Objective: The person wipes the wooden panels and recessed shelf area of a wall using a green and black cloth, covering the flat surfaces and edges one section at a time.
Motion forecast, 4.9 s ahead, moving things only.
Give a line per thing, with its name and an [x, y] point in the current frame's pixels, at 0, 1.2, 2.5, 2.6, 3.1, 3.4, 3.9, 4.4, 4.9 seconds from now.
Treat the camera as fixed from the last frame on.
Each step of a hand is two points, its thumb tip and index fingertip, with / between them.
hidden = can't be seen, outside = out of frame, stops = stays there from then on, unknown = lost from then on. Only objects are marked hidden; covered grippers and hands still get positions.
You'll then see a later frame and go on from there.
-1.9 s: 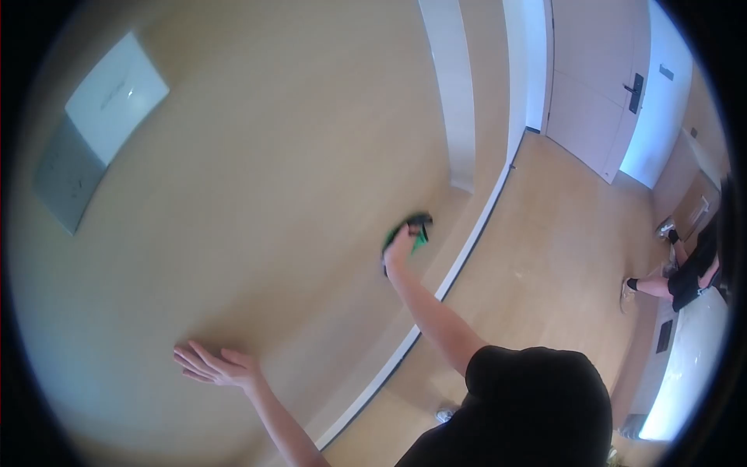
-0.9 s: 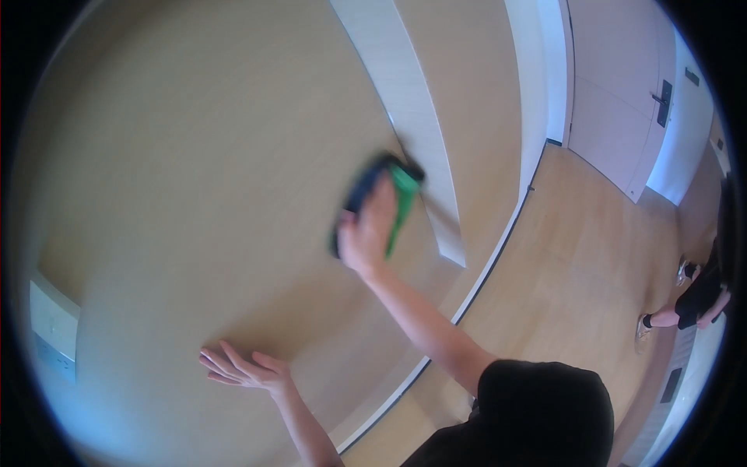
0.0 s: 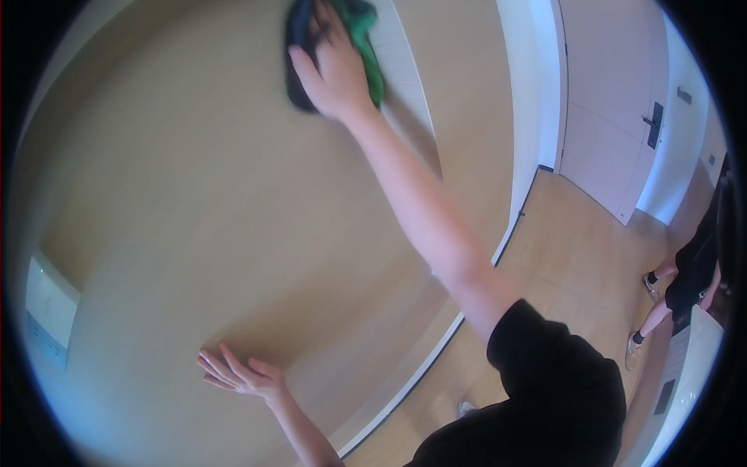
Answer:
green and black cloth: [334, 51] [310, 35] [72, 158] [82, 134] [396, 1] [370, 37] [383, 24] outside [465, 26]
left hand: [246, 361]/[217, 344] [251, 356]/[228, 341] [253, 389]/[236, 373] [254, 388]/[237, 372] [258, 392]/[241, 378] [259, 396]/[241, 391] [261, 415]/[247, 413] [265, 452]/[249, 445] [257, 449]/[242, 443]
right hand: [292, 54]/[309, 22] [276, 35]/[295, 1] [59, 105]/[94, 78] [68, 82]/[109, 51] outside [336, 21]/outside outside outside [468, 28]/outside

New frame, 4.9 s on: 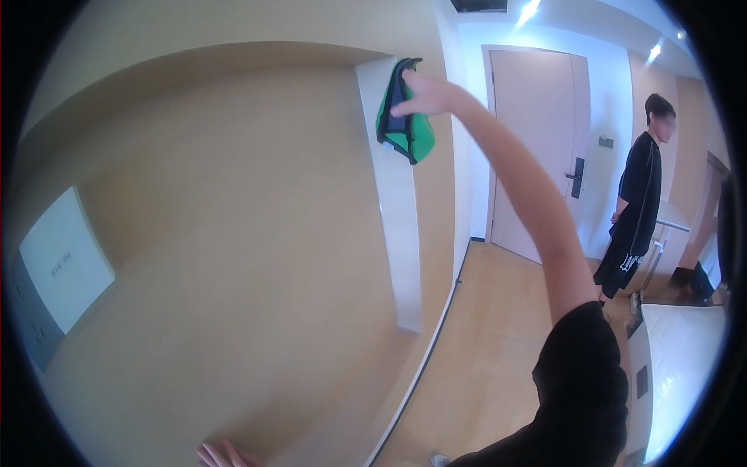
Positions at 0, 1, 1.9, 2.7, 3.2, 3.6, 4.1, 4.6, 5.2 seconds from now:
green and black cloth: [404, 113] [427, 112] [397, 148] [417, 148] [385, 158] [405, 300] [389, 196] [413, 305] [436, 348]
left hand: [241, 449]/[225, 438] [230, 466]/[216, 457] [337, 412]/[335, 391] [350, 351]/[357, 336] [337, 317]/[341, 307] [284, 321]/[283, 292] [230, 293]/[225, 270] [237, 283]/[233, 257] [350, 433]/[338, 411]
right hand: [405, 114]/[407, 83] [431, 99]/[409, 81] [376, 138]/[421, 108] [397, 148]/[401, 108] [368, 170]/[364, 141] [403, 307]/[392, 290] [380, 183]/[380, 156] [402, 306]/[400, 300] [424, 355]/[424, 337]

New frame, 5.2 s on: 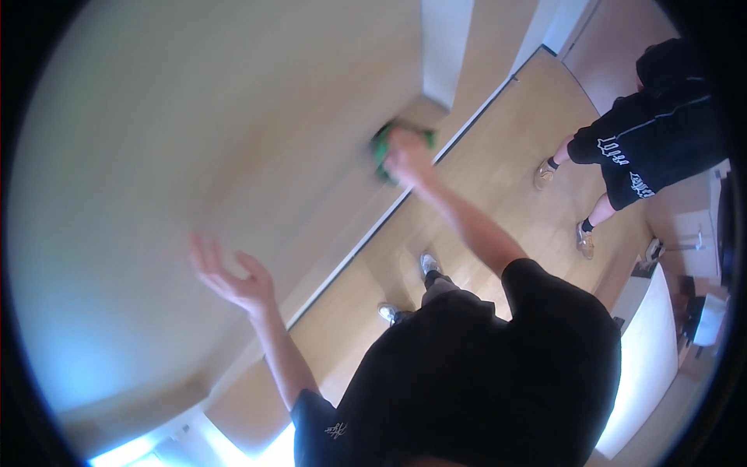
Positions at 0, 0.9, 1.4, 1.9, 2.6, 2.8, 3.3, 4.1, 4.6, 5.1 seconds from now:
green and black cloth: [400, 149] [387, 158] [267, 326] [265, 340] [252, 350] [253, 354] [308, 266] [412, 144] [365, 189] [285, 289]
left hand: [231, 251]/[211, 235] [310, 333]/[289, 320] unknown
right hand: [384, 154]/[391, 133] [377, 169]/[384, 153] [265, 333]/[255, 321] [268, 353]/[254, 342] [253, 358]/[242, 346] [253, 363]/[243, 348] [294, 267]/[302, 246] [394, 140]/[411, 120] [351, 193]/[360, 168] [280, 294]/[273, 276]

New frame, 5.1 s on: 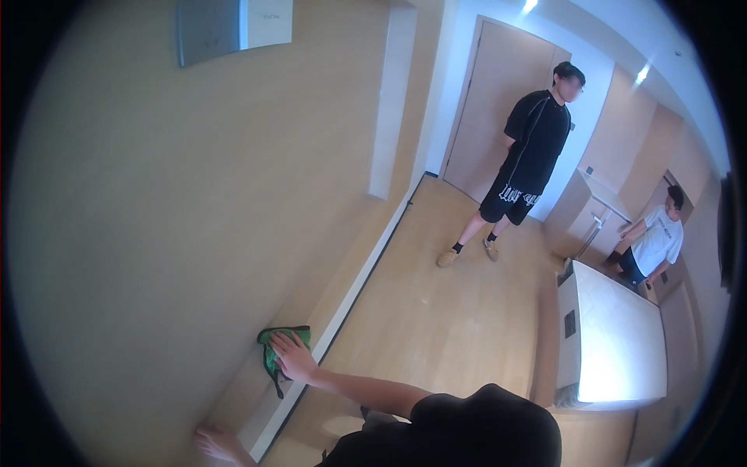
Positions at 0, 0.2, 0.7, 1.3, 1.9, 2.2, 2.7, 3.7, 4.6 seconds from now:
green and black cloth: [284, 353] [275, 362] [256, 337] [157, 171] [191, 321] [147, 268] [75, 168] hidden outside
left hand: [210, 428]/[196, 430] [211, 428]/[196, 430] [213, 429]/[199, 431] [218, 429]/[205, 430] [225, 427]/[211, 427] [224, 425]/[213, 425] [96, 391]/[87, 395] unknown
right hand: [277, 359]/[270, 339] [270, 370]/[262, 350] [266, 323]/[256, 321] [136, 168]/[156, 119] [175, 327]/[171, 293] [134, 281]/[133, 230] [55, 172]/[71, 101] unknown

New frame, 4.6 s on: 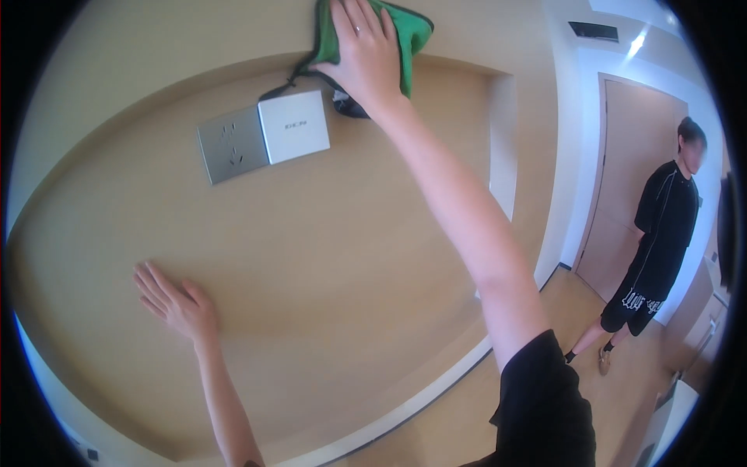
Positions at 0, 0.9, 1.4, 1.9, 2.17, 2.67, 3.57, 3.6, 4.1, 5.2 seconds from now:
green and black cloth: [369, 49] [376, 48] [502, 91] [501, 218] [502, 235] [508, 171] [507, 109] [507, 114] [488, 309] [427, 270]
left hand: [182, 276]/[146, 262] [212, 290]/[178, 275] [285, 283]/[256, 266] [284, 282]/[256, 263] [284, 280]/[258, 261] [324, 276]/[305, 254] [368, 271]/[358, 246] [368, 272]/[358, 247] [360, 280]/[349, 256] [387, 386]/[384, 379]
right hand: [318, 60]/outside [342, 67]/[350, 5] [473, 75]/[506, 54] [484, 208]/[517, 192] [483, 214]/[519, 203] [482, 145]/[518, 133] [485, 84]/[519, 71] [487, 88]/[519, 75] [470, 290]/[494, 284] [414, 259]/[428, 252]

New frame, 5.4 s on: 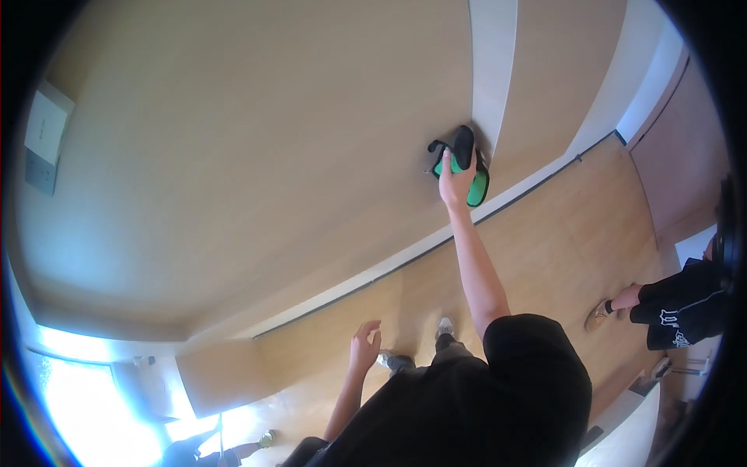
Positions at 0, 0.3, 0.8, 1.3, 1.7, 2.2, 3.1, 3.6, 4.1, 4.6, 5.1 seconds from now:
green and black cloth: [461, 165] [495, 188] [434, 262] [433, 310] [435, 361] [407, 421] [369, 395] [402, 310] [342, 339] [432, 289] [244, 369]
left hand: [377, 323]/[377, 314] [394, 278]/[379, 254] [410, 233]/[412, 222] [386, 319]/[389, 307] [401, 370]/[404, 349] [370, 440]/[366, 424] [330, 405]/[314, 387] [356, 321]/[347, 306] [263, 366]/[240, 361] [262, 372]/[236, 361] [227, 382]/[208, 373]
right hand: [450, 144]/[475, 136] [561, 165]/[485, 141] [483, 213]/[434, 233] [508, 293]/[476, 269] [462, 339]/[437, 342] [460, 399]/[452, 394] [417, 392]/[422, 375] [422, 279]/[444, 255] [328, 337]/[351, 313] [416, 276]/[448, 252] [232, 371]/[229, 355]

